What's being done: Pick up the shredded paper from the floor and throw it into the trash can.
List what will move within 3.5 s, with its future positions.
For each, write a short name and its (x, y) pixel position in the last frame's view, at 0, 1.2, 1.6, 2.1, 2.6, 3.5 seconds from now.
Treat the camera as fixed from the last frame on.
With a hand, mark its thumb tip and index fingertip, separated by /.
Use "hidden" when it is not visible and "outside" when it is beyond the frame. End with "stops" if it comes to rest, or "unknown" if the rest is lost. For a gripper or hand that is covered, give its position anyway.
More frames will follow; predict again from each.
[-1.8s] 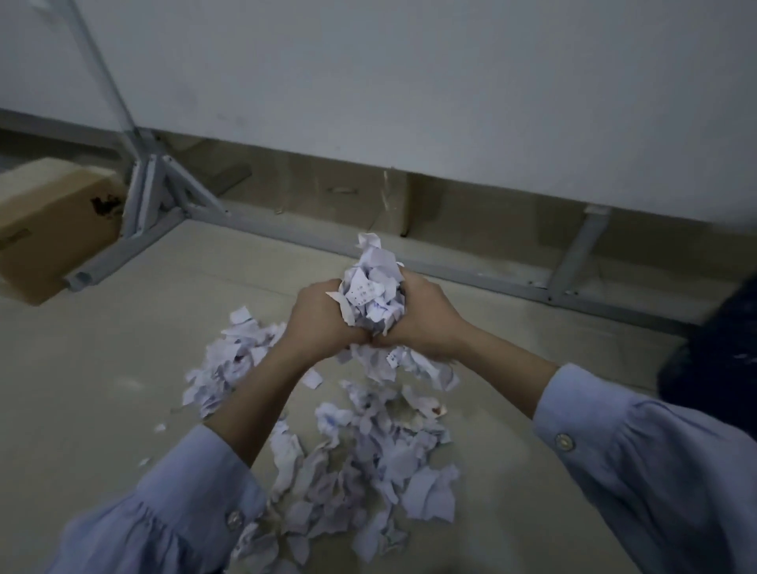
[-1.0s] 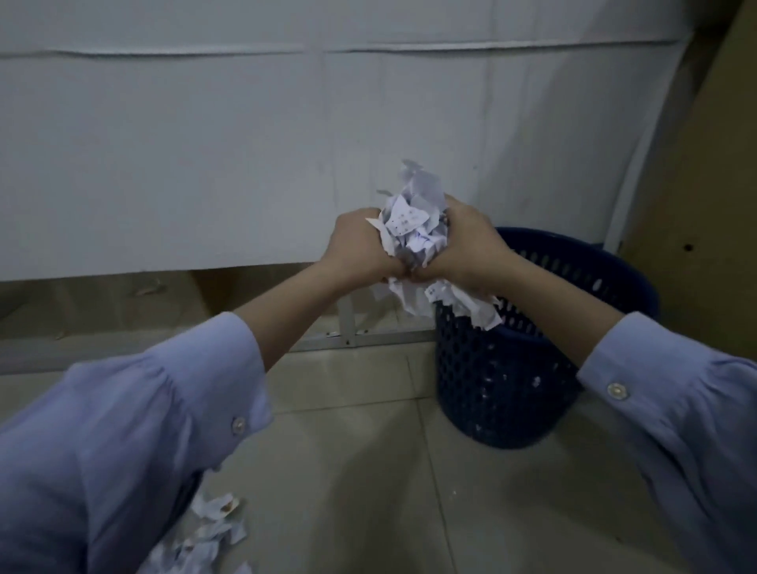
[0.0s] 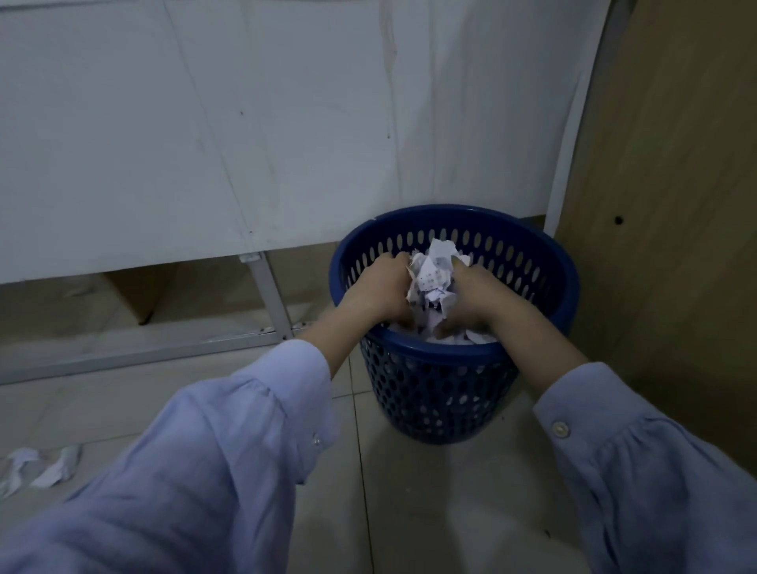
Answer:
left hand: (418, 320)/(410, 277) (232, 255)/(209, 191) outside outside outside outside
right hand: (434, 335)/(443, 259) (300, 258)/(300, 168) (71, 428)/(44, 333) outside/(59, 487) outside/(51, 544) outside

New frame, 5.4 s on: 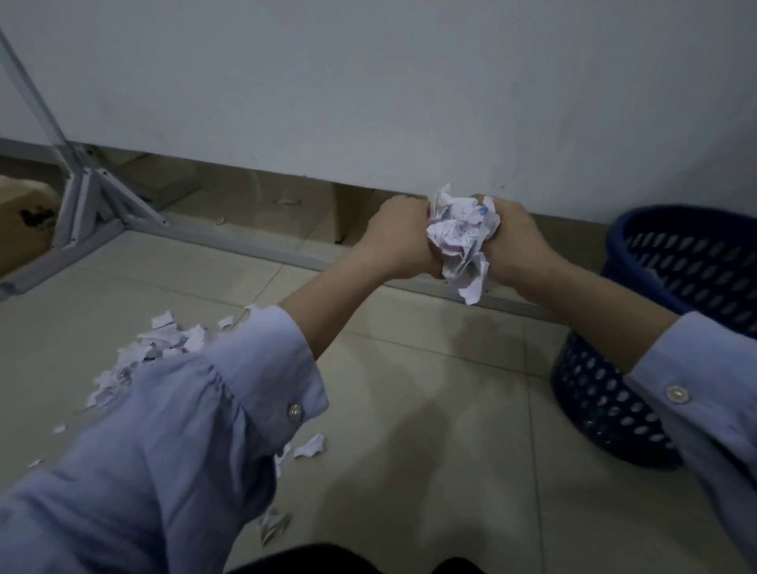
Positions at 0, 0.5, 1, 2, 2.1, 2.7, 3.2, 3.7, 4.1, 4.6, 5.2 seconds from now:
bunch of torn white paper: (461, 234) (697, 182) (748, 303) (749, 333) outside hidden hidden hidden hidden hidden hidden
bunch of small white paper scraps: hidden hidden hidden hidden hidden hidden hidden (268, 455) (268, 455) (268, 455) (238, 465)
left hand: (449, 263)/(431, 243) (688, 223)/(661, 198) (753, 321)/(723, 310) outside/(745, 261) outside/(736, 271) (743, 324)/(741, 311) (668, 209)/(661, 168) (378, 260)/(374, 219) (216, 399)/(216, 348) (206, 530)/(205, 493) (222, 496)/(220, 473)

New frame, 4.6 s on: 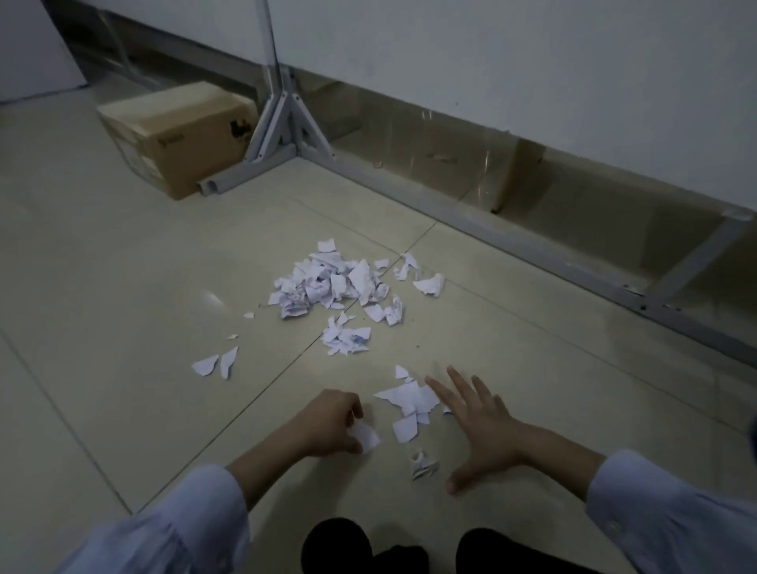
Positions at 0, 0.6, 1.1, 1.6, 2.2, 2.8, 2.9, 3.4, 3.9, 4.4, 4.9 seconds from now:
bunch of torn white paper: (328, 284) (328, 284) (328, 284) (328, 284) (328, 284) (328, 284) (328, 284) (328, 284) (323, 282) (327, 296) (341, 296)
bunch of small white paper scraps: (409, 404) (385, 400) (364, 377) (341, 380) (342, 376) (329, 347) stops
left hand: (364, 446)/(361, 414) (374, 421)/(371, 401) (340, 402)/(342, 383) (226, 489)/(169, 512) (267, 426)/(227, 440) (287, 363)/(247, 343) (274, 368)/(207, 338) (313, 360)/(248, 303) (337, 339)/(303, 273) (342, 311)/(322, 290) (337, 313)/(333, 293)
right hand: (447, 488)/(430, 374) (388, 439)/(386, 366) (364, 396)/(361, 350) (340, 403)/(338, 356) (350, 390)/(345, 343) (334, 353)/(326, 314) (347, 334)/(348, 279) (373, 307)/(386, 250) (336, 328)/(325, 260) (329, 311)/(329, 288) (354, 304)/(340, 291)

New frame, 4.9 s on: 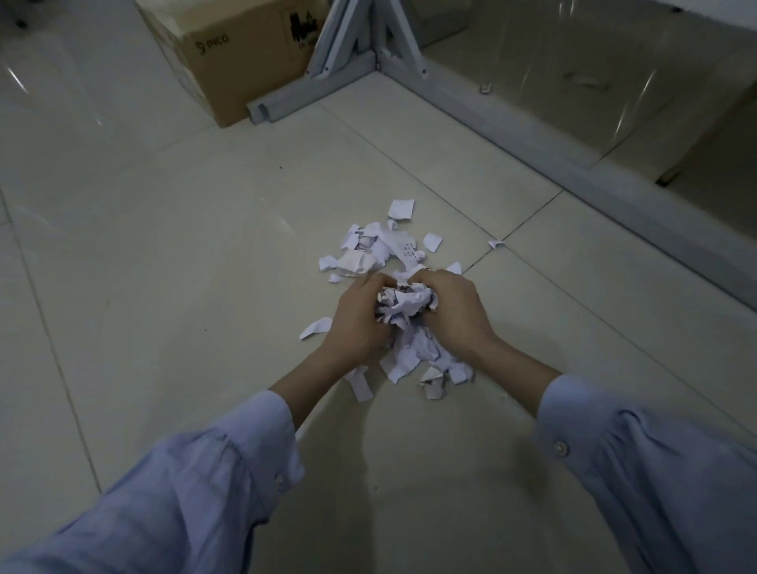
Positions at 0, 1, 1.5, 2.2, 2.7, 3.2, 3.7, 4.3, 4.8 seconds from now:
bunch of torn white paper: (405, 302) (742, 257) hidden hidden hidden hidden hidden hidden hidden
left hand: (396, 325)/(394, 293) (690, 286)/(700, 253) unknown
right hand: (422, 312)/(406, 291) outside/(746, 238) unknown

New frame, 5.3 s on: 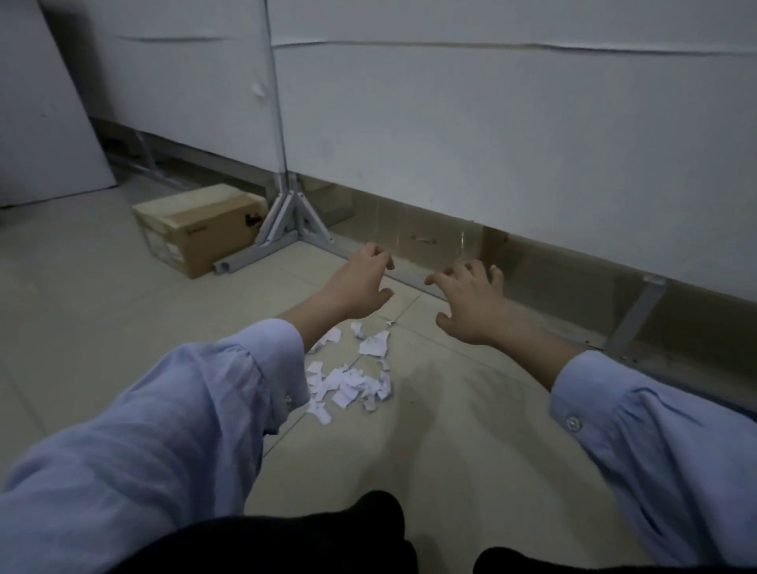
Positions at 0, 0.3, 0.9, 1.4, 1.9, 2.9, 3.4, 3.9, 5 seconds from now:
bunch of small white paper scraps: (349, 383) (349, 383) (349, 383) (343, 398) (342, 378) (331, 369) (337, 385) (336, 382) (338, 388)
left hand: (394, 288)/(390, 262) (342, 310)/(338, 288) (312, 392)/(295, 354) (329, 416)/(287, 365) (345, 377)/(294, 338) (333, 344)/(317, 329) (322, 331)/(316, 331) (319, 319)/(320, 320) (323, 420)/(313, 346)
right hand: (436, 312)/(427, 278) (400, 343)/(388, 301) (389, 394)/(383, 339) (370, 407)/(369, 349) (352, 382)/(357, 331) (330, 334)/(328, 327) (344, 325)/(341, 326) (351, 325)/(354, 313) (369, 407)/(348, 343)

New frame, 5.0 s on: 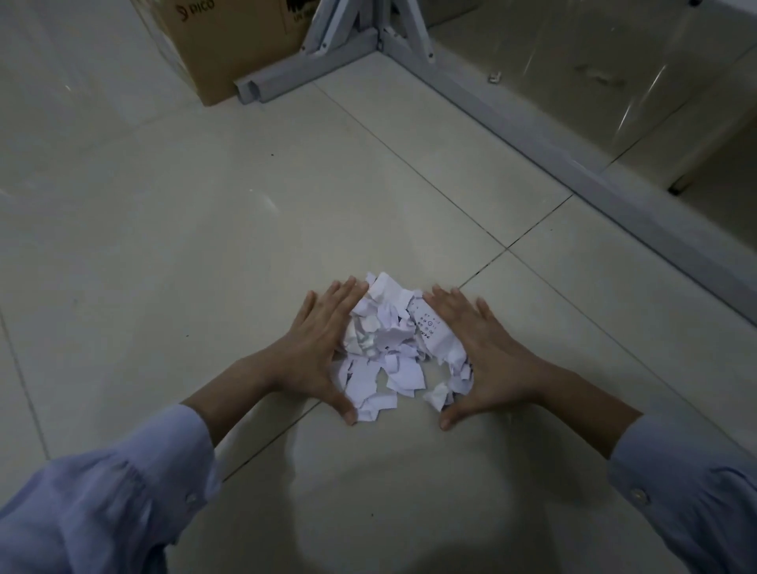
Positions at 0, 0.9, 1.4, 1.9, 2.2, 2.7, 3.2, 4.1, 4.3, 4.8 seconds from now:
bunch of small white paper scraps: (396, 343) (401, 337) (406, 344) (432, 328) (483, 311) (649, 324) outside hidden hidden hidden
left hand: (359, 419)/(365, 283) (406, 371)/(392, 292) (388, 338)/(390, 320) (409, 333)/(413, 317) (450, 312)/(453, 307) (625, 325)/(646, 339) outside unknown
right hand: (437, 425)/(426, 293) (398, 369)/(400, 300) (414, 340)/(402, 325) (453, 336)/(443, 335) (521, 329)/(511, 334) (714, 364)/(747, 387) unknown

